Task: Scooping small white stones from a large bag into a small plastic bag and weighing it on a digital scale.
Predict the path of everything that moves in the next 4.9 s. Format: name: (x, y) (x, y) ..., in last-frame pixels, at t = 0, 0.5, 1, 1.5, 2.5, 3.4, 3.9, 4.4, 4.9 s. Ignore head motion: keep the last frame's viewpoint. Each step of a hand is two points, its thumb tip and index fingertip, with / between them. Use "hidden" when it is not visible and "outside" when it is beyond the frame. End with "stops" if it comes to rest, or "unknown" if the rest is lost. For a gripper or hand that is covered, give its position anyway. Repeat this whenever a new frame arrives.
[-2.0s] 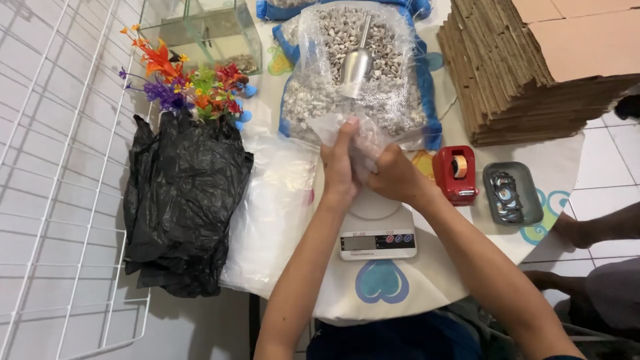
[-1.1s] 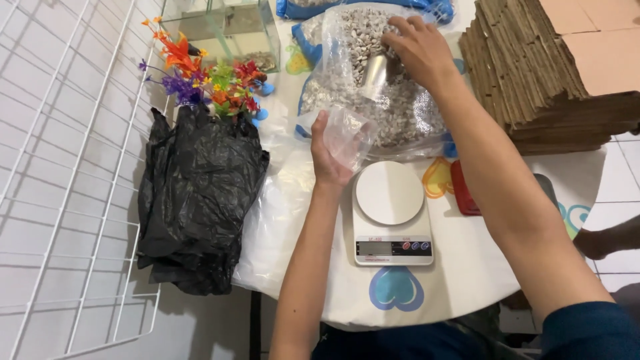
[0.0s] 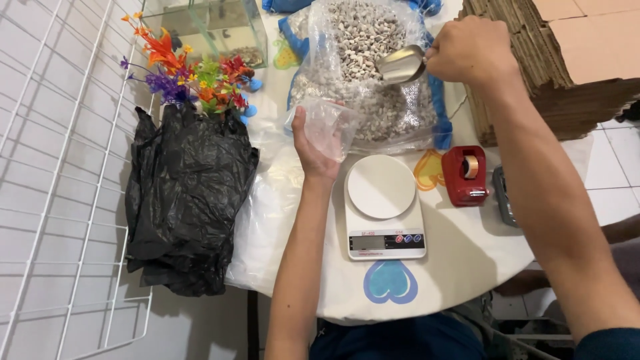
metal scoop: (407, 65) (376, 73) (395, 69) (391, 75) (348, 128) (390, 77) (381, 81) (364, 75) (398, 60)
left hand: (300, 108)/(326, 102) (300, 109)/(321, 93) (291, 107)/(319, 96) (283, 112)/(293, 101) (301, 110)/(327, 101) (298, 113)/(315, 104) (296, 113)/(315, 103) (292, 113)/(312, 101) (291, 113)/(311, 101)
right hand: (434, 50)/(438, 61) (388, 73)/(403, 93) (420, 70)/(423, 94) (419, 77)/(418, 101) (360, 131)/(368, 117) (413, 50)/(418, 63) (396, 70)/(405, 78) (382, 82)/(390, 92) (423, 68)/(429, 72)

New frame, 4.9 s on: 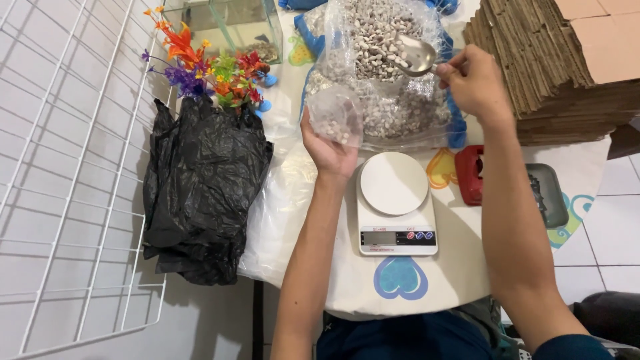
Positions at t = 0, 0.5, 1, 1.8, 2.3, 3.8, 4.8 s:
metal scoop: (416, 57) (428, 76) (388, 108) (358, 111) (438, 54) (384, 69) (392, 52)
left hand: (307, 108)/(327, 97) (305, 108)/(327, 91) (312, 108)/(337, 90) (310, 111)/(347, 92) (309, 111)/(345, 92) (304, 109)/(329, 92) (297, 111)/(312, 97)
right hand: (440, 66)/(446, 70) (463, 79)/(466, 84) (421, 103)/(423, 105) (366, 104)/(383, 100) (483, 4)/(495, 34) (406, 27)/(409, 40) (448, 7)/(430, 34)

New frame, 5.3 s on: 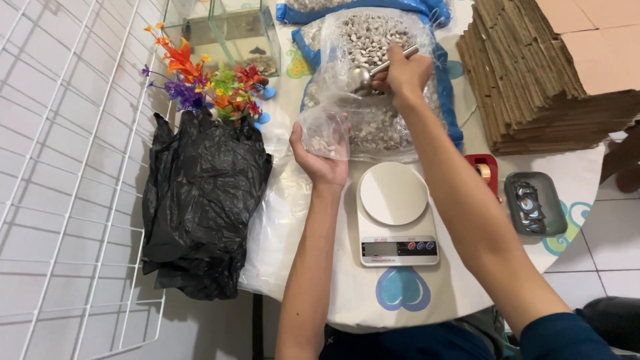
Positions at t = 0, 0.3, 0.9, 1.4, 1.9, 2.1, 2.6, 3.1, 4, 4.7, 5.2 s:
small clear plastic bag: (325, 134) (323, 132) (326, 134) (327, 135) (328, 134) (327, 133) (327, 134) (327, 134) (325, 128) (342, 125) (350, 126)
metal scoop: (360, 79) (351, 69) (373, 68) (403, 64) (419, 77) (421, 80) (419, 85) (412, 86) (417, 88) (414, 110) (385, 125)
left hand: (298, 123)/(314, 108) (296, 123)/(314, 105) (299, 123)/(318, 111) (303, 123)/(316, 108) (303, 123)/(319, 110) (302, 123)/(319, 109) (302, 123)/(321, 109) (302, 122)/(322, 109) (292, 123)/(315, 105) (314, 119)/(330, 107) (325, 120)/(343, 108)
right hand: (390, 55)/(384, 64) (381, 33)/(366, 59) (411, 27)/(400, 48) (447, 16)/(438, 45) (445, 36)/(445, 57) (433, 52)/(441, 58) (431, 60)/(442, 66) (424, 87)/(431, 87) (448, 94)/(438, 108) (451, 102)/(446, 116) (411, 124)/(413, 123)

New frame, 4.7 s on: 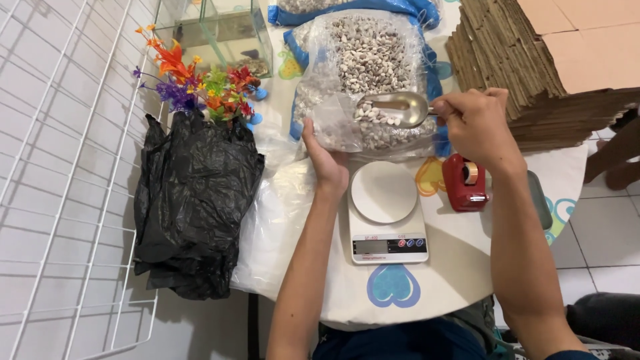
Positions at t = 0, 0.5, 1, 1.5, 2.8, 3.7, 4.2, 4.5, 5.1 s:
small clear plastic bag: (333, 125) (341, 126) (340, 127) (338, 127) (332, 119) (379, 135) (384, 132) (397, 116) (379, 124)
metal scoop: (402, 110) (374, 124) (375, 122) (386, 113) (378, 79) (385, 82) stops
left hand: (305, 119)/(321, 107) (316, 121)/(335, 108) (317, 121)/(336, 110) (313, 119)/(330, 108) (311, 114)/(343, 103) (349, 118)/(421, 154) (356, 116)/(416, 190) (389, 146)/(400, 156) (389, 154)/(381, 157)
right hand: (439, 102)/(434, 116) (400, 124)/(402, 123) (401, 123)/(399, 117) (419, 115)/(416, 105) (391, 80)/(394, 81) (388, 181)/(374, 118) (390, 174)/(379, 131) (390, 160)/(383, 122) (383, 153)/(384, 123)

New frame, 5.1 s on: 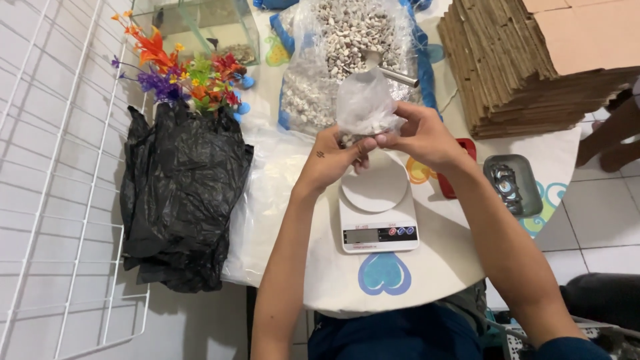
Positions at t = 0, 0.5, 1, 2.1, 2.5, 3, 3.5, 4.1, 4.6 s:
small clear plastic bag: (366, 110) (352, 115) (335, 105) (331, 103) (335, 108) (357, 139) (367, 142) (366, 159) (366, 157)
left hand: (376, 141)/(369, 144) (357, 125)/(354, 121) (354, 128)/(335, 109) (349, 127)/(333, 106) (353, 127)/(342, 106) (363, 155)/(358, 132) (364, 169)/(358, 147) (333, 154)/(344, 140) (259, 117)/(284, 113)
right hand: (370, 140)/(371, 109) (383, 129)/(384, 110) (392, 170)/(393, 126) (381, 232)/(390, 160) (358, 150)/(366, 103) (371, 164)/(365, 130) (379, 151)/(382, 138) (402, 151)/(376, 112) (423, 110)/(401, 100)

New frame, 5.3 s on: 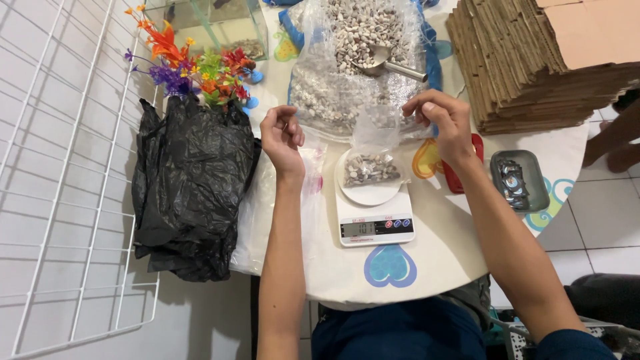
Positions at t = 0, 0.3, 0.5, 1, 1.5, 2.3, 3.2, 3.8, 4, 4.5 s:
small clear plastic bag: (374, 152) (374, 152) (374, 152) (371, 155) (364, 155) (336, 124) (326, 120) (328, 127) (323, 134) (327, 125)
metal scoop: (381, 62) (381, 62) (381, 62) (381, 62) (381, 62) (381, 62) (388, 26) (400, 56) (401, 58) (368, 62)
left hand: (271, 111)/(293, 109) (272, 110)/(293, 109) (273, 111)/(294, 108) (279, 110)/(297, 110) (306, 110)/(321, 111) (303, 106)/(329, 101) (286, 115)/(298, 107) (280, 117)/(301, 110) (278, 116)/(300, 115) (287, 103)/(311, 106)
right hand: (425, 105)/(405, 106) (422, 104)/(403, 107) (421, 105)/(403, 108) (361, 130)/(376, 124) (344, 142)/(351, 142) (382, 62)/(392, 59) (424, 40)/(417, 25) (454, 51)/(449, 40) (439, 56)/(438, 50) (380, 83)/(376, 83)

